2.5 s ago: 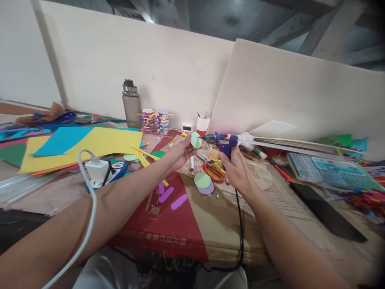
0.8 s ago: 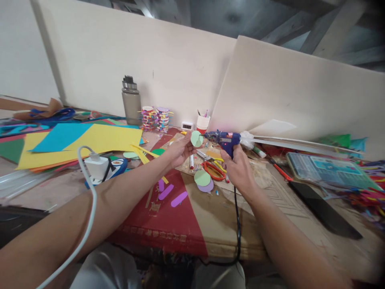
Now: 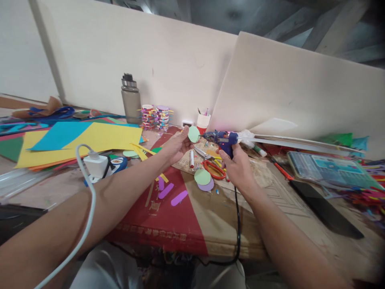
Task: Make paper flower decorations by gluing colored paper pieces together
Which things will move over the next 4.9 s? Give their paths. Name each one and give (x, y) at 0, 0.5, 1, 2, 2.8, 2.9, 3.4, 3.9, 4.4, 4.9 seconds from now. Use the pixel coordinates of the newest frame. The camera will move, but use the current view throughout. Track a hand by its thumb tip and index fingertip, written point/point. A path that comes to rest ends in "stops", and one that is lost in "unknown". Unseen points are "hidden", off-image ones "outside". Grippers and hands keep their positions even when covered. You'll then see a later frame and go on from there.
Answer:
light green paper circle: (194, 134) (194, 134) (197, 138) (198, 140) (197, 140) (196, 140) (196, 140) (193, 136) (197, 138) (192, 132)
left hand: (188, 125)/(196, 131) (188, 125)/(195, 131) (192, 128)/(200, 135) (194, 130)/(201, 138) (193, 130)/(199, 136) (192, 129)/(198, 136) (192, 131)/(197, 139) (188, 127)/(195, 134) (192, 129)/(199, 135) (186, 124)/(191, 130)

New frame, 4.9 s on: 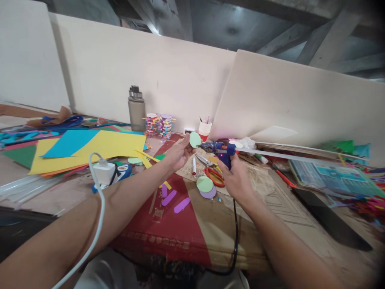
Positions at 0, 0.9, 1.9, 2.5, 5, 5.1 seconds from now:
blue hot glue gun: (222, 149) (228, 148) (223, 149) (228, 148) (264, 174) (260, 172)
light green paper circle: (195, 140) (198, 144) (197, 143) (199, 144) (202, 147) (202, 146)
left hand: (189, 133)/(194, 138) (194, 136)/(201, 140) (192, 134)/(199, 140) (193, 135)/(201, 141) (199, 138)/(204, 142) (198, 137)/(204, 142)
right hand: (219, 160)/(220, 151) (224, 158)/(224, 151) (220, 161)/(220, 151) (225, 158)/(225, 150) (259, 170)/(264, 172) (257, 169)/(261, 171)

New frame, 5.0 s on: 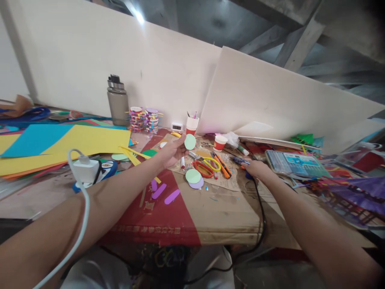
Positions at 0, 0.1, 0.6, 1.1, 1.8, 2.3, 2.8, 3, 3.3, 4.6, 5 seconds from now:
light green paper circle: (190, 142) (190, 141) (187, 140) (190, 144) (200, 153) (199, 154) hidden hidden hidden hidden hidden
two-sided blue and light green paper circle: (193, 176) (193, 176) (192, 174) (205, 151) (205, 146) (200, 148) (199, 149) (200, 150) (201, 151) (203, 152) (203, 155)
left hand: (187, 133)/(192, 137) (186, 133)/(191, 137) (183, 130)/(189, 136) (187, 136)/(191, 141) (198, 147)/(200, 147) (197, 144)/(198, 145) (195, 144)/(198, 146) (197, 146)/(199, 148) (200, 149)/(203, 148) (201, 155)/(197, 158) (204, 157)/(200, 159)
right hand: (241, 161)/(245, 163) (239, 161)/(242, 163) (194, 179)/(191, 172) (212, 153)/(210, 151) (213, 152)/(209, 151) (208, 155)/(202, 154) (202, 158)/(199, 153) (202, 158)/(199, 154) (203, 160)/(200, 153) (205, 154)/(206, 154) (205, 153)/(206, 157)

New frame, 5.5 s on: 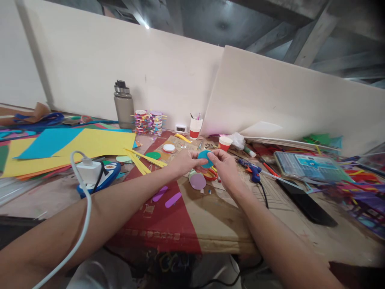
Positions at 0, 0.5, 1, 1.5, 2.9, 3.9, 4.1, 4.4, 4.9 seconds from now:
two-sided blue and light green paper circle: (205, 159) (205, 161) (205, 162) (206, 163) (207, 195) stops
two-sided purple and dark green paper circle: (198, 181) (198, 181) (198, 181) (198, 181) (196, 180) (213, 160) (212, 160) (211, 156) (212, 153)
two-sided blue and light green paper circle: hidden hidden hidden hidden hidden (205, 163) (204, 162) (201, 160) (200, 152)
left hand: (212, 163)/(206, 166) (209, 165)/(205, 165) (207, 161)/(203, 165) (210, 166)/(208, 168) (196, 172)/(194, 174) (196, 168)/(202, 166) (199, 164)/(199, 167) (206, 154)/(208, 160) (203, 155)/(206, 153)
right hand: (208, 154)/(208, 158) (206, 155)/(207, 161) (205, 157)/(211, 162) (207, 156)/(211, 163) (198, 185)/(202, 176) (210, 161)/(211, 163) (208, 160)/(211, 162) (209, 157)/(209, 157) (223, 156)/(215, 154)

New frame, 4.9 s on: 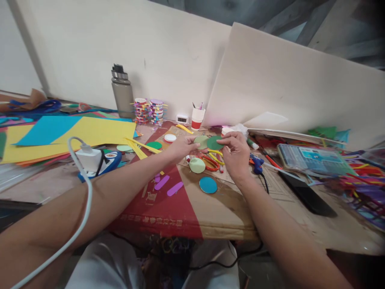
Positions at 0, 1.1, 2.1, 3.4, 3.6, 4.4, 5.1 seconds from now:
two-sided blue and light green paper circle: (202, 142) (200, 142) (207, 141) (204, 145) (204, 145) (208, 137) (204, 142)
left hand: (205, 146)/(208, 144) (195, 141)/(204, 140) (209, 145)/(210, 143) (207, 146)/(202, 146) (206, 145)/(201, 146) (205, 140)/(208, 131) (204, 144)/(204, 145)
right hand: (225, 146)/(217, 144) (221, 144)/(220, 142) (218, 142)/(218, 144) (210, 146)/(213, 149) (210, 146)/(213, 150) (220, 148)/(213, 147) (214, 147)/(215, 149)

